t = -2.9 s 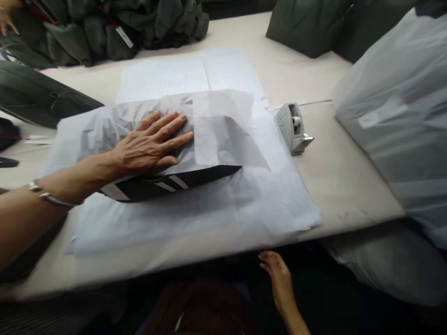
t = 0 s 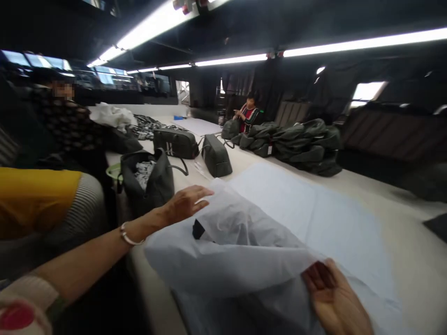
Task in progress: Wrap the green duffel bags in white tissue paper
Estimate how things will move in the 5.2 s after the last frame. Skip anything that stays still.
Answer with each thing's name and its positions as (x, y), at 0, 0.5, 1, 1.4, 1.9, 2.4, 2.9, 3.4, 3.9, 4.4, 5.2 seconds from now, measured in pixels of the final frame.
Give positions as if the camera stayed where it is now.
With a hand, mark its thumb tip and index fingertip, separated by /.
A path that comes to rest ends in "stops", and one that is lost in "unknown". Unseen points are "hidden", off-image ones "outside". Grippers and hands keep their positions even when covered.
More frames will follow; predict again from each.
white tissue paper sheet: (234, 256) (228, 249) (237, 244) (249, 241) (249, 236) (258, 244) (254, 243) (256, 252) (253, 248) (257, 247) (250, 240)
left hand: (206, 205)/(212, 199) (153, 263)/(168, 262) (185, 181)/(183, 157) (234, 196)/(233, 197) (317, 261)/(307, 239) (317, 246)/(305, 245) (316, 246)/(306, 246) (315, 242)/(308, 246) (321, 242)/(314, 246) (323, 245)/(315, 248) (301, 238)/(301, 238)
right hand: (320, 260)/(323, 262) (324, 268)/(327, 265) (322, 268)/(327, 266) (320, 256)/(317, 256) (320, 256)/(314, 255) outside outside outside outside outside (317, 249)/(316, 233)

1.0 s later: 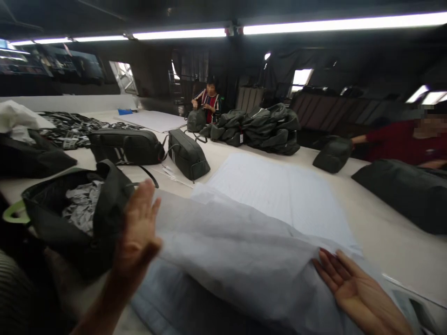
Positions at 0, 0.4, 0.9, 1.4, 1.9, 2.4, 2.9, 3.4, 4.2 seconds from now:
white tissue paper sheet: (241, 256) (259, 255) (256, 247) (267, 252) (261, 251) (263, 257) (260, 255) (269, 258) (257, 251)
left hand: (163, 224)/(148, 180) (229, 204)/(226, 205) (325, 249)/(307, 227) (319, 233)/(308, 235) (319, 234)/(310, 236) (318, 230)/(311, 235) (325, 230)/(318, 235) (327, 233)/(318, 236) (305, 230)/(304, 230)
right hand: (329, 254)/(334, 252) (328, 245)/(322, 244) (331, 248)/(321, 244) outside outside outside outside outside (323, 237)/(314, 219)

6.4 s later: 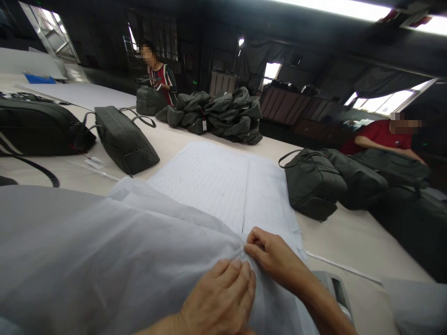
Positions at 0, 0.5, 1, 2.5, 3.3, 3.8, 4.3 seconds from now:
white tissue paper sheet: (157, 270) (157, 264) (144, 282) (173, 282) (174, 275) (160, 264) (26, 314)
left hand: (267, 326)/(258, 280) (264, 325)/(255, 269) (257, 310)/(255, 269) (270, 318)/(258, 271) (276, 328)/(258, 272) (255, 286)/(250, 271) outside
right hand: (247, 246)/(251, 253) (299, 239)/(299, 231) outside unknown

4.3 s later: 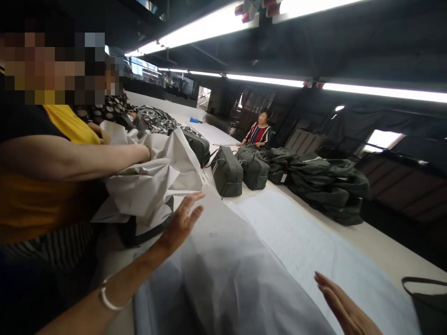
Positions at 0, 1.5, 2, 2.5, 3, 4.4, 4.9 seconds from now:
white tissue paper sheet: (237, 270) (219, 241) (230, 245) (243, 265) (255, 287) hidden outside
left hand: (204, 208)/(208, 199) (210, 212)/(212, 218) (230, 236)/(234, 233) (242, 253)/(245, 233) (241, 250)/(245, 239) unknown

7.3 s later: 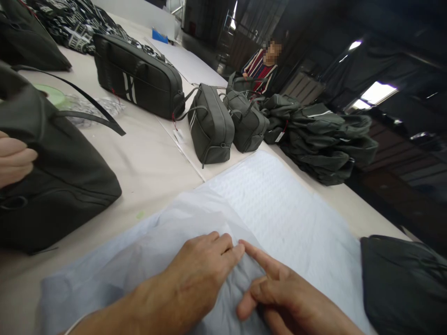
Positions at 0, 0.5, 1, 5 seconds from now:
white tissue paper sheet: (217, 279) (220, 260) (226, 245) hidden
left hand: (217, 267)/(244, 250) (228, 268)/(241, 252) (229, 267)/(246, 253) unknown
right hand: (254, 295)/(242, 248) (264, 246)/(240, 236) (251, 217)/(248, 197) unknown

